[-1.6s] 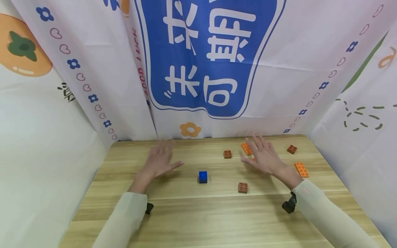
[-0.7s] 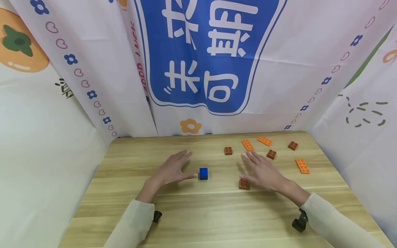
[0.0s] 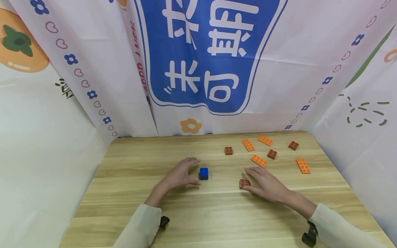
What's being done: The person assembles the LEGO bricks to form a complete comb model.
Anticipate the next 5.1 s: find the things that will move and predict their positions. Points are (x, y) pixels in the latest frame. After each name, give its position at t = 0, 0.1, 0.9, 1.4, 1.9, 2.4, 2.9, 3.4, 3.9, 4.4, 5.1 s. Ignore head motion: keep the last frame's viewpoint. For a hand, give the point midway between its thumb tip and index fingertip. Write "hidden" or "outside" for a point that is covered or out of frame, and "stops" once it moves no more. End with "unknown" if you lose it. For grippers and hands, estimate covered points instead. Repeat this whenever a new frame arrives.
brown square LEGO brick: (244, 184) (244, 184) (244, 183) (238, 181) (230, 176) (222, 172) (214, 170) (208, 169) (205, 169) stops
right hand: (239, 177) (239, 178) (236, 183) (232, 181) (224, 176) (216, 172) (208, 171) (202, 170) stops

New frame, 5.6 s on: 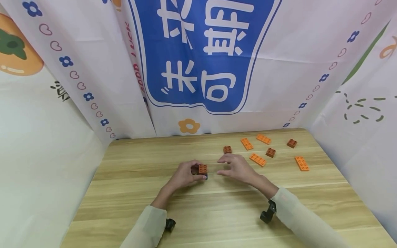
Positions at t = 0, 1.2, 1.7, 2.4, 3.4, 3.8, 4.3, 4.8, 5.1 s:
orange rectangular LEGO plate: (258, 160) (258, 159) (258, 158) (257, 160) (239, 162) (230, 164) (219, 166) (211, 167) (209, 167)
right hand: (212, 167) (247, 159) (249, 159) (248, 159) (230, 163) (222, 165) (211, 167) (203, 168) (201, 169)

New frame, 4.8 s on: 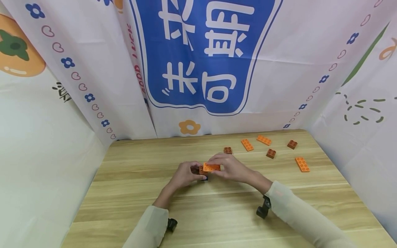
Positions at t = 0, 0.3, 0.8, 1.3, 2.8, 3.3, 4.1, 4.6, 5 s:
right hand: (204, 169) (202, 170) (200, 170) (198, 169) (197, 169) (198, 167) (217, 156) (222, 151) (222, 150)

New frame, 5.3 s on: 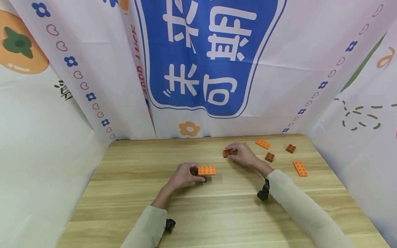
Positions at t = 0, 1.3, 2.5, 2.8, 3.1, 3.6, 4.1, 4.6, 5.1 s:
brown square LEGO brick: (226, 153) (223, 154) (212, 159) (209, 162) (206, 166) (203, 167) stops
right hand: (221, 153) (217, 154) (206, 160) (203, 163) (200, 166) (198, 168) stops

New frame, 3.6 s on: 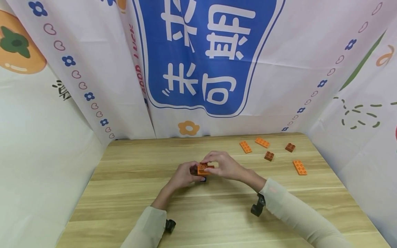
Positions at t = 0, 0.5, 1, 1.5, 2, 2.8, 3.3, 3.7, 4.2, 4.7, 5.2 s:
right hand: (197, 167) (196, 168) (195, 168) (195, 168) (195, 168) (199, 164) (212, 157) (222, 155) (231, 151) (236, 147) (237, 146)

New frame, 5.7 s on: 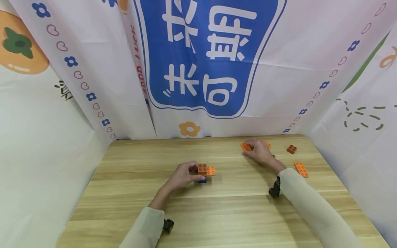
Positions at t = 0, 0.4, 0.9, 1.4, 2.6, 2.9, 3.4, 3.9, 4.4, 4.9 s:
orange rectangular LEGO plate: (246, 147) (246, 148) (245, 150) (243, 153) (238, 157) (233, 159) (224, 163) (216, 164) (210, 167) (208, 167)
right hand: (238, 147) (238, 148) (237, 149) (236, 153) (229, 157) (224, 159) (215, 163) (207, 166) (202, 169) (199, 168)

